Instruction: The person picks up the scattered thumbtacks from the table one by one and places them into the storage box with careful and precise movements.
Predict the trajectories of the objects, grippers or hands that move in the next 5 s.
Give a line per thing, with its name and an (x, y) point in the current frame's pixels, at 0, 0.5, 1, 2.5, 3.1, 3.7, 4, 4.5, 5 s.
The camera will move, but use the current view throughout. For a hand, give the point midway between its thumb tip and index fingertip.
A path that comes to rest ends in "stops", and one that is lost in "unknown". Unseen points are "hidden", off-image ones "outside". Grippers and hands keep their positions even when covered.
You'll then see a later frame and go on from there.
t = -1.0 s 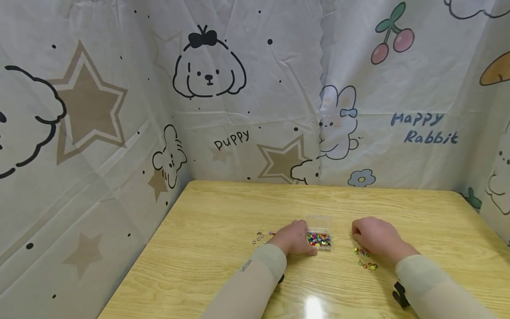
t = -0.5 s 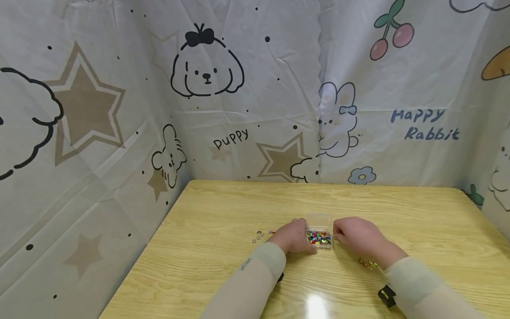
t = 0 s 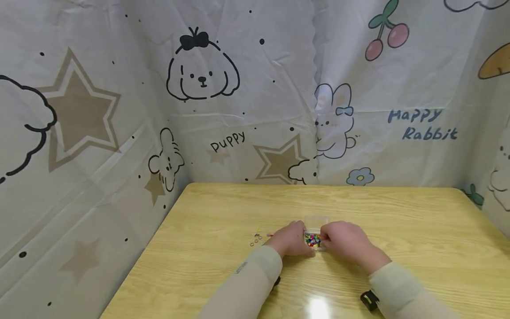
small metallic thumbtack: hidden hidden hidden hidden (362, 237) (361, 238) (356, 234) (329, 240) (324, 239)
right hand: (318, 239) (335, 226) (350, 231) (318, 239) (350, 228) (353, 235) (349, 233) (322, 238) (318, 239)

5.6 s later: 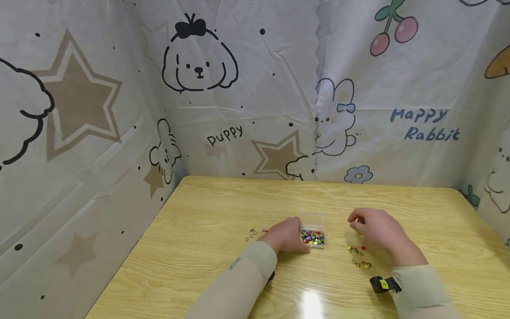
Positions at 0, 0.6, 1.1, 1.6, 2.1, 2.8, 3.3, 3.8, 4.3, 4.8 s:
right hand: (341, 222) (354, 233) (351, 237) (326, 235) (323, 242) (318, 238) (318, 235) (355, 226) (352, 233) (351, 233)

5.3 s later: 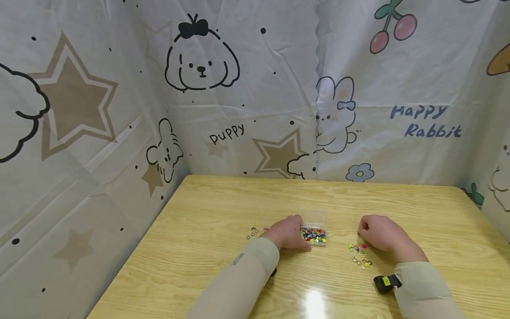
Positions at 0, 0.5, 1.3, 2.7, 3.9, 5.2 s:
dark-rimmed thumbtack: (359, 232) (327, 233) hidden hidden hidden hidden
right hand: (351, 230) (322, 230) (326, 229) (342, 237) (328, 229) (342, 238)

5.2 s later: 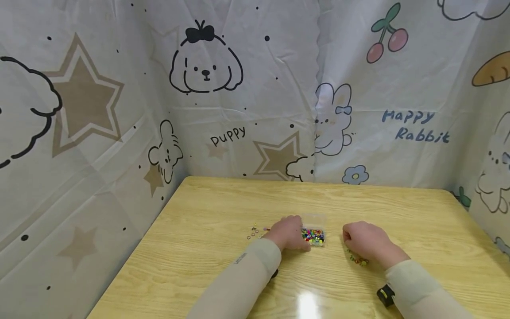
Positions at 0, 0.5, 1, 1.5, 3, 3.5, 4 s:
yellow thumbtack: (345, 239) (325, 235) hidden hidden hidden hidden hidden
gold thumbtack: hidden hidden hidden (350, 248) (315, 234) hidden hidden
right hand: (340, 237) (319, 233) (323, 231) (346, 241) (308, 232) (323, 229) (344, 243)

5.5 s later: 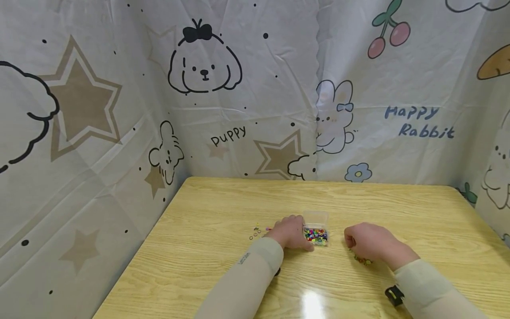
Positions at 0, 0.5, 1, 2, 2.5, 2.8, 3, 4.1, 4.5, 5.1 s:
purple thumbtack: (348, 245) (338, 238) (322, 232) hidden hidden hidden hidden hidden hidden hidden
right hand: (345, 243) (333, 236) (316, 230) (345, 242) (347, 242) (339, 237) (332, 234) (341, 236) (356, 245) (356, 246)

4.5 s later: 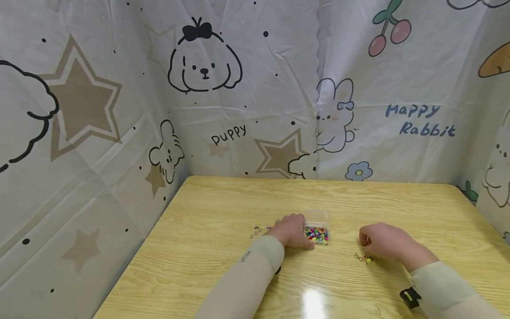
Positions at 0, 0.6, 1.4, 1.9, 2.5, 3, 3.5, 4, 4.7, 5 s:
pink thumbtack: (363, 245) (361, 246) (343, 237) (324, 234) hidden hidden hidden hidden hidden hidden
right hand: (357, 244) (356, 245) (336, 235) (318, 232) (323, 231) (352, 234) (354, 237) (334, 231) (317, 232) (318, 234)

